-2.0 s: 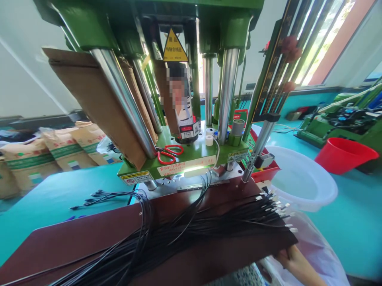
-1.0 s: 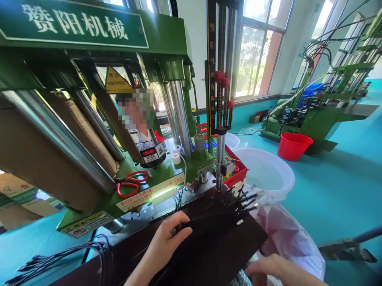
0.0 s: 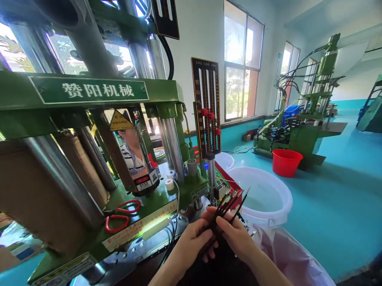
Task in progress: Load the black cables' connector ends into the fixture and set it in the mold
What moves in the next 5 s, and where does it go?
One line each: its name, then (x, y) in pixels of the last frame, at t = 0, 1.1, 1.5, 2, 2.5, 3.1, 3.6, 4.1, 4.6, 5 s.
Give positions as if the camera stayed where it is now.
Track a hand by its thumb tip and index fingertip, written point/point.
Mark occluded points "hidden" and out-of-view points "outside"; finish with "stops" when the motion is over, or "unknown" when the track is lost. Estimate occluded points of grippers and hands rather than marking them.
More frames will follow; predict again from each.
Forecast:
bunch of black cables with bare metal connectors: (218, 222) (221, 226) (224, 223) (226, 225) (223, 215) (228, 243) (229, 274) (194, 270) outside (216, 283)
metal fixture bar: (160, 251) (160, 251) (160, 251) (160, 251) (160, 251) (160, 251) (160, 251) (160, 251) (187, 250) (213, 235)
left hand: (216, 230)/(216, 235) (213, 222)/(216, 232) (219, 217)/(221, 229) (218, 217)/(221, 230) (213, 208)/(219, 215) (242, 244)/(246, 249) (228, 258)/(236, 270) (197, 250)/(205, 258) (194, 267)/(196, 276) (223, 257)/(221, 265)

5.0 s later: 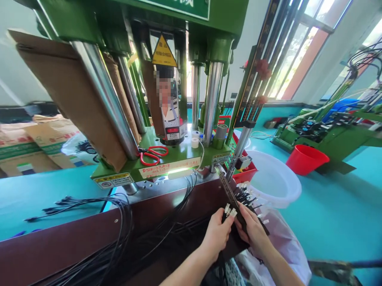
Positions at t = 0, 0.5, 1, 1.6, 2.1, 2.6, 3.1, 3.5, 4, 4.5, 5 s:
bunch of black cables with bare metal connectors: (224, 228) (224, 226) (214, 223) (219, 225) (215, 224) (216, 223) (215, 223) (216, 224) (213, 223) stops
metal fixture bar: (230, 196) (233, 194) (231, 193) (226, 195) (225, 195) (222, 196) (218, 197) (218, 197) (219, 197) (217, 200) (215, 200)
left hand: (236, 215)/(231, 219) (236, 218)/(232, 217) (220, 207)/(220, 214) (231, 218)/(226, 224) (220, 204)/(218, 213) (227, 212)/(222, 216) (224, 211)/(220, 218) (219, 206)/(218, 214) (216, 208)/(212, 213) (208, 202)/(209, 210) (211, 201)/(210, 212)
right hand: (239, 206)/(231, 202) (239, 210)/(232, 204) (239, 211)/(232, 203) (237, 213)/(229, 205) (236, 214)/(229, 205) (235, 215)/(228, 206) (233, 218)/(225, 207) stops

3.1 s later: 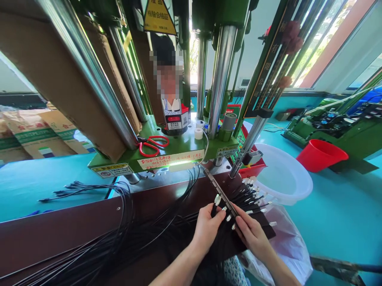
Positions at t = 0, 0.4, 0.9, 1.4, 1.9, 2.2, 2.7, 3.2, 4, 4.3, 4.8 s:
bunch of black cables with bare metal connectors: (217, 221) (218, 222) (215, 220) (212, 223) (211, 222) (209, 222) (207, 222) (207, 223) (205, 223) (193, 208) (194, 201)
metal fixture bar: (221, 195) (222, 194) (223, 195) (222, 197) (220, 197) (219, 199) (221, 198) (220, 199) (217, 195) (199, 189) (200, 188)
left hand: (228, 209)/(223, 216) (222, 203)/(220, 211) (219, 204)/(215, 209) (211, 198)/(212, 206) (214, 197)/(213, 208) (211, 196)/(210, 207) (208, 193)/(206, 205) (206, 193)/(205, 205) (204, 211)/(205, 202) (184, 191)/(186, 185) (187, 192)/(189, 190)
right hand: (236, 216)/(229, 203) (236, 216)/(229, 204) (238, 215)/(230, 204) (237, 217)/(230, 205) (236, 217)/(229, 205) (234, 220)/(227, 206) (237, 217)/(230, 206) (237, 216)/(229, 206) (229, 199)/(219, 195) (212, 188)/(204, 189) unknown

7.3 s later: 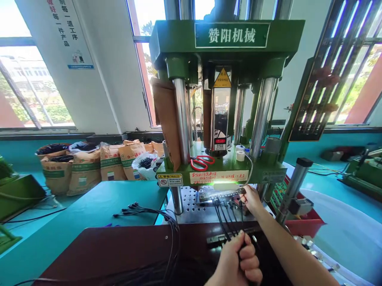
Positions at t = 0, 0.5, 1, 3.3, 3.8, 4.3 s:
bunch of black cables with bare metal connectors: (230, 253) (230, 253) (230, 253) (229, 212) stops
metal fixture bar: (233, 235) (233, 235) (233, 235) (220, 192) hidden hidden
bunch of black cables with molded connectors: (238, 242) (201, 272) hidden (147, 208) stops
metal fixture bar: (222, 196) (220, 201) (230, 221) (226, 222) stops
left hand: (242, 228)/(244, 239) (207, 255)/(208, 276) unknown
right hand: (241, 182)/(239, 189) (240, 193)/(239, 196) (258, 221)/(252, 218) (224, 186)/(224, 182) (227, 186)/(222, 184) (221, 190)/(219, 187)

